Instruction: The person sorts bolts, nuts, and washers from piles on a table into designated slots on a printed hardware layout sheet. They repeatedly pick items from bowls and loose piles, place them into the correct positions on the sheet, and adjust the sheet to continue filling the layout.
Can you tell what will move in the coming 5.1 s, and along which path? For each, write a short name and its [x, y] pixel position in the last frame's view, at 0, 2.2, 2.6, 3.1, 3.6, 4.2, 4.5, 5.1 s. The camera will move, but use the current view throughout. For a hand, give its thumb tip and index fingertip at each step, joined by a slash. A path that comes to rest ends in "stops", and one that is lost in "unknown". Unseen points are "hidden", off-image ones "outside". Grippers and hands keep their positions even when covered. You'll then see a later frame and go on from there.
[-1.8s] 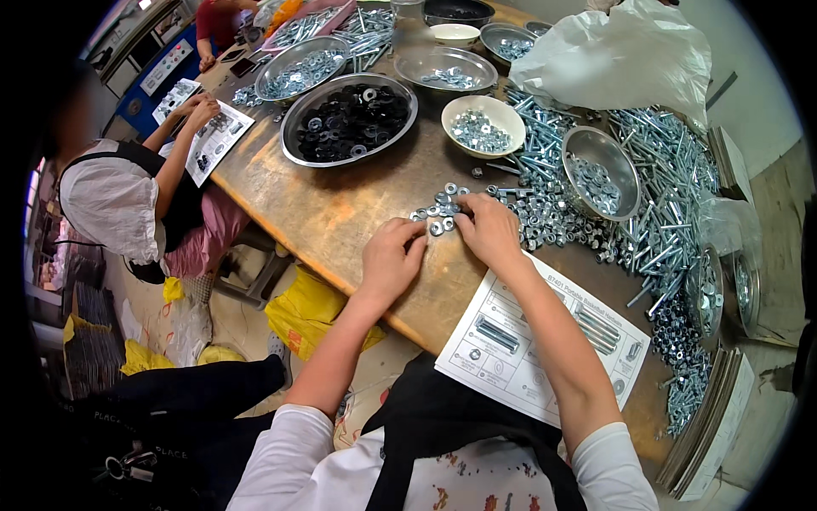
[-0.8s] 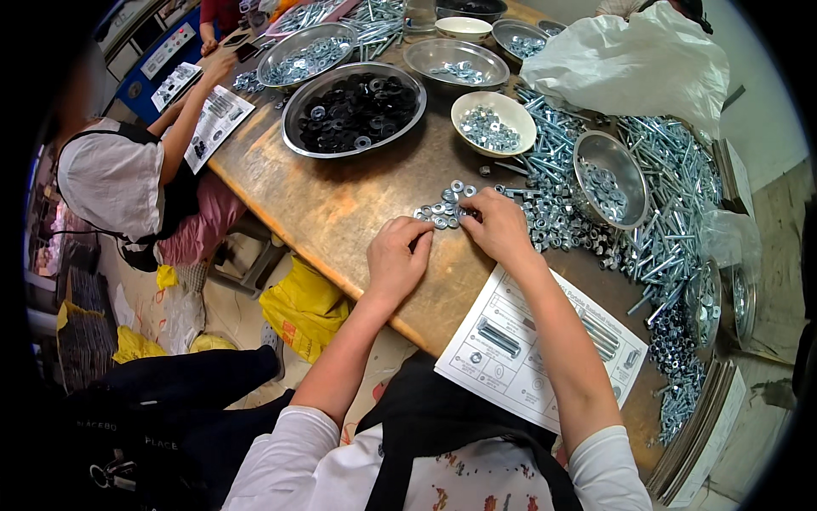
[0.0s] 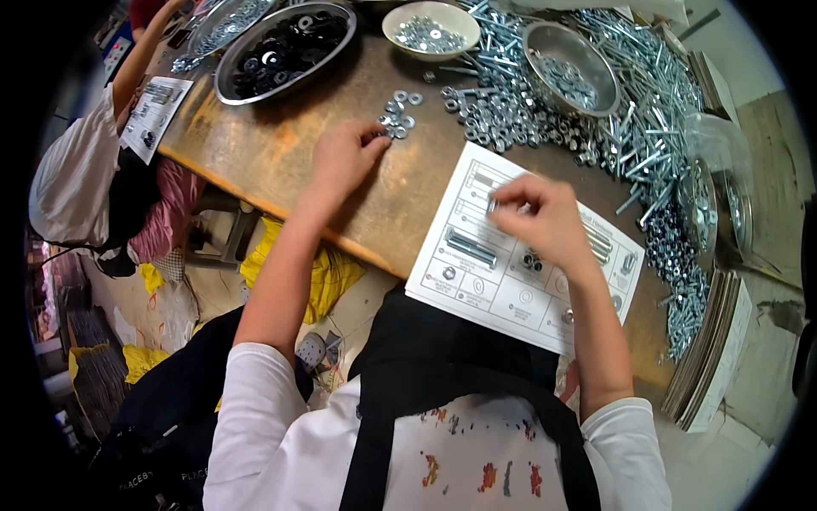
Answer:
printed layout sheet filled with hardware: [523, 249] [523, 249] [523, 249] [523, 249] [523, 249] [534, 261] [529, 256] [489, 266]
small bunch of steel nuts: [493, 204] [475, 283] [471, 282] [467, 280] [461, 278] [440, 281] stops
left hand: [384, 142]/[379, 133] [384, 150]/[380, 149] [487, 301]/[492, 298] [422, 264]/[427, 256] [405, 270]/[408, 263] [393, 280]/[392, 277] [400, 282]/[396, 282] [358, 293]/[354, 296]
right hand: [490, 218]/[487, 201] [522, 287]/[523, 278] [527, 285]/[527, 276] [485, 302]/[493, 286] [477, 298]/[488, 285] [639, 257]/[638, 247] [641, 254]/[642, 252] [617, 249]/[616, 249]

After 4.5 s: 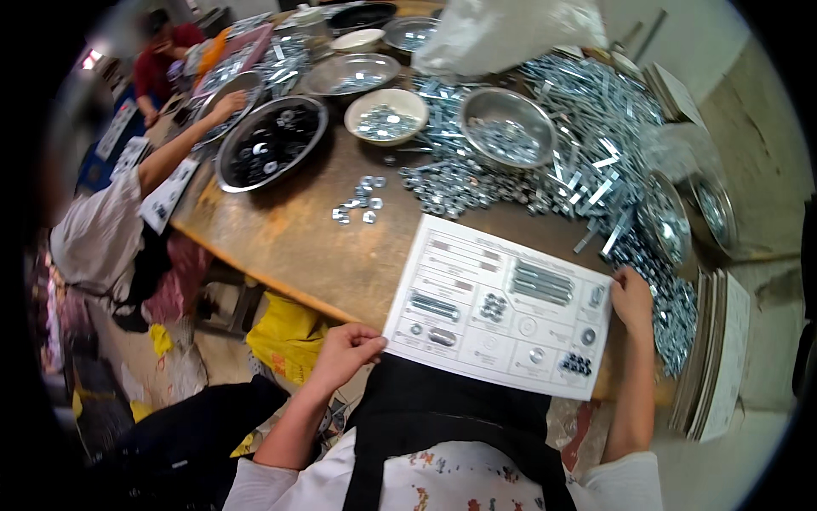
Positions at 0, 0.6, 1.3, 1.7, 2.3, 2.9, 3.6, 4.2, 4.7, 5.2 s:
printed layout sheet filled with hardware: [500, 307] [462, 320] [294, 282] [250, 250] stops
bunch of long steel bolts: hidden hidden hidden hidden hidden [566, 191] [558, 256] [545, 283] stops
left hand: [383, 340]/[381, 341] [348, 352]/[345, 355] [201, 290]/[203, 284] [173, 251]/[180, 248] [332, 220]/[345, 232] [542, 197]/[551, 183] [540, 256]/[544, 250] [508, 301]/[515, 304] [529, 269]/[532, 259] [523, 295]/[530, 261]
right hand: [617, 283]/[618, 281] [592, 284]/[591, 284] [407, 266]/[405, 260] [328, 245]/[323, 239] [563, 245]/[560, 236] [577, 209]/[580, 197] [610, 255]/[610, 258] [568, 278]/[571, 274] [558, 252]/[558, 248] [574, 263]/[573, 255]

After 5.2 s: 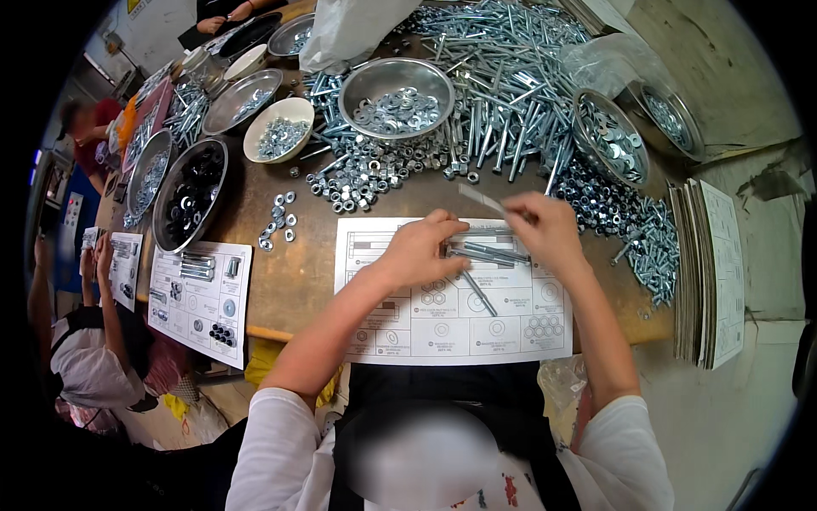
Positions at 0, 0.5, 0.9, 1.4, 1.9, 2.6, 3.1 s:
left hand: [463, 266]/[463, 227] [476, 269]/[470, 232] [477, 270]/[469, 232] [473, 272]/[465, 238] [465, 275]/[457, 238] [320, 270]/[324, 254] [334, 261]/[329, 238]
right hand: [510, 217]/[506, 208] [523, 265]/[524, 246] [501, 288]/[523, 240] [511, 269]/[523, 213] [503, 278]/[514, 230] [557, 312]/[571, 281] [573, 292]/[580, 268]

